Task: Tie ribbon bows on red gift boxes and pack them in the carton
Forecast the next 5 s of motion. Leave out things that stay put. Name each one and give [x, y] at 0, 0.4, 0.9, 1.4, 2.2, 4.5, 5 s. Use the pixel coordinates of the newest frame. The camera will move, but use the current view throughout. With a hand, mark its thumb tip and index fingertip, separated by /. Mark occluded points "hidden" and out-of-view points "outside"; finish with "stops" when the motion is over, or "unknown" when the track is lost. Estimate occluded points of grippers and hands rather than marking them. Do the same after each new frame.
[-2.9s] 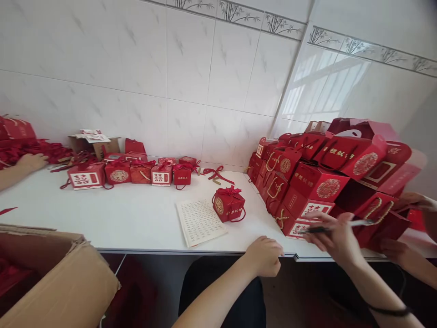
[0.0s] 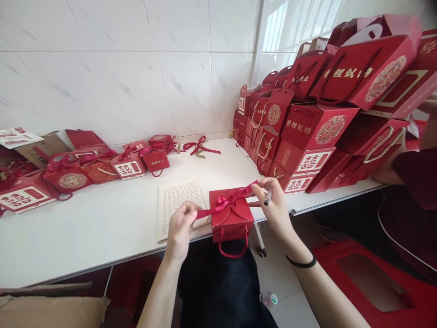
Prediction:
clear pen with black tip: [268, 196] [259, 195] [262, 205] [265, 205] [263, 206] hidden hidden
left hand: [196, 208]/[194, 216] [219, 206]/[222, 203] [220, 203]/[219, 205] [209, 204]/[210, 202] [216, 197]/[210, 206] unknown
right hand: [254, 183]/[262, 186] [240, 192]/[246, 190] [245, 198]/[247, 198] [249, 202]/[251, 197] [250, 200]/[252, 200] unknown

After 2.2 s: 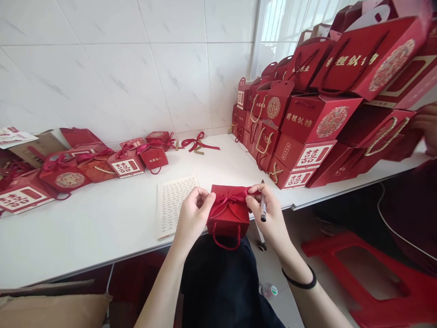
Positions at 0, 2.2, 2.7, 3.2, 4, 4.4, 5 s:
clear pen with black tip: [263, 201] hidden hidden [234, 199] [207, 208] [219, 208] [218, 206]

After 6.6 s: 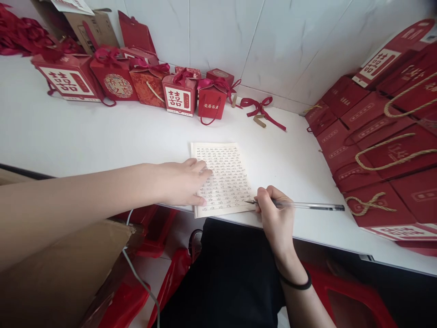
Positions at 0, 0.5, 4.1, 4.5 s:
clear pen with black tip: [296, 205] [286, 204] [231, 133] hidden
red gift box with white double-happiness label: [180, 95] [180, 95] [170, 87] [198, 104]
left hand: [205, 201]/[211, 178] [206, 201]/[211, 177] [211, 181]/[206, 180] [205, 142]/[217, 93]
right hand: [260, 191]/[266, 211] [248, 194]/[259, 211] [161, 86]/[188, 72] [215, 119]/[240, 100]

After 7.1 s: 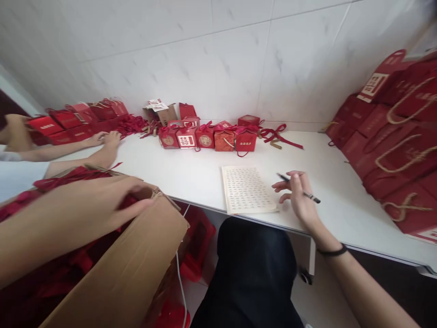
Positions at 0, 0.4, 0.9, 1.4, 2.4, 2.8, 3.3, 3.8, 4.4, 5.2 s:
clear pen with black tip: [298, 189] [311, 208] [306, 206] [307, 205] [327, 211] [323, 210] [301, 216] [271, 163] [318, 186] [283, 194]
lined paper notebook: [249, 190] [249, 190] [249, 190] [249, 190] [247, 187] [247, 185] [251, 164] [232, 177] [261, 176] [266, 201]
left hand: [159, 194]/[156, 190] [232, 198]/[236, 181] [246, 211]/[257, 204] [246, 213]/[257, 204] [246, 213]/[249, 204] [241, 201]/[239, 206] [234, 154]/[234, 156] [239, 180]/[237, 182] [248, 170]/[247, 175] [240, 200]/[239, 203]
right hand: [292, 172]/[286, 177] [279, 186]/[288, 197] [277, 197]/[289, 207] [280, 197]/[292, 208] [293, 192]/[305, 208] [290, 190]/[302, 207] [293, 182]/[283, 186] [246, 150]/[252, 162] [274, 165]/[293, 172] [274, 182]/[277, 185]

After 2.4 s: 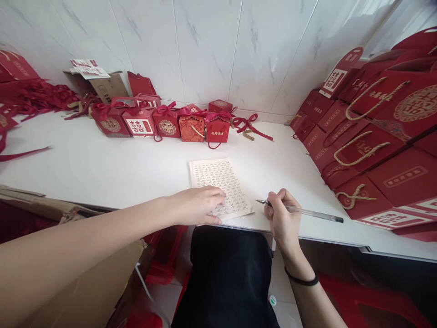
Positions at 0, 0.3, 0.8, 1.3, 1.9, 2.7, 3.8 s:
clear pen with black tip: [300, 210] [298, 210] [284, 228] [250, 163] [302, 191] [258, 194] [235, 179]
lined paper notebook: [220, 189] [220, 188] [225, 164] [202, 183] [238, 178] [241, 204] [237, 191]
left hand: [219, 222]/[222, 210] [212, 208]/[211, 216] [202, 151]/[203, 153] [209, 193]/[206, 196] [222, 174]/[220, 179] [212, 207]/[210, 211] [213, 177]/[217, 175]
right hand: [269, 194]/[281, 210] [267, 192]/[278, 209] [276, 188]/[263, 191] [218, 147]/[226, 161] [255, 167]/[273, 173] [250, 183]/[252, 186] [233, 173]/[231, 168]

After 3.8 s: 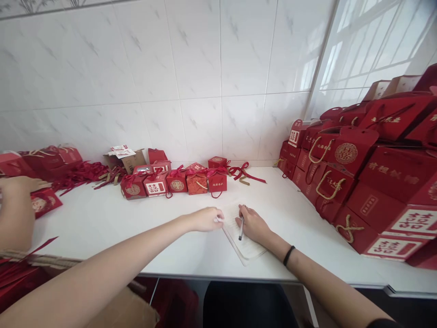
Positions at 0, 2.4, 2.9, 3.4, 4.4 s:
clear pen with black tip: [242, 225] hidden hidden [253, 244] [244, 202]
lined paper notebook: [246, 237] hidden hidden [254, 250] [254, 250]

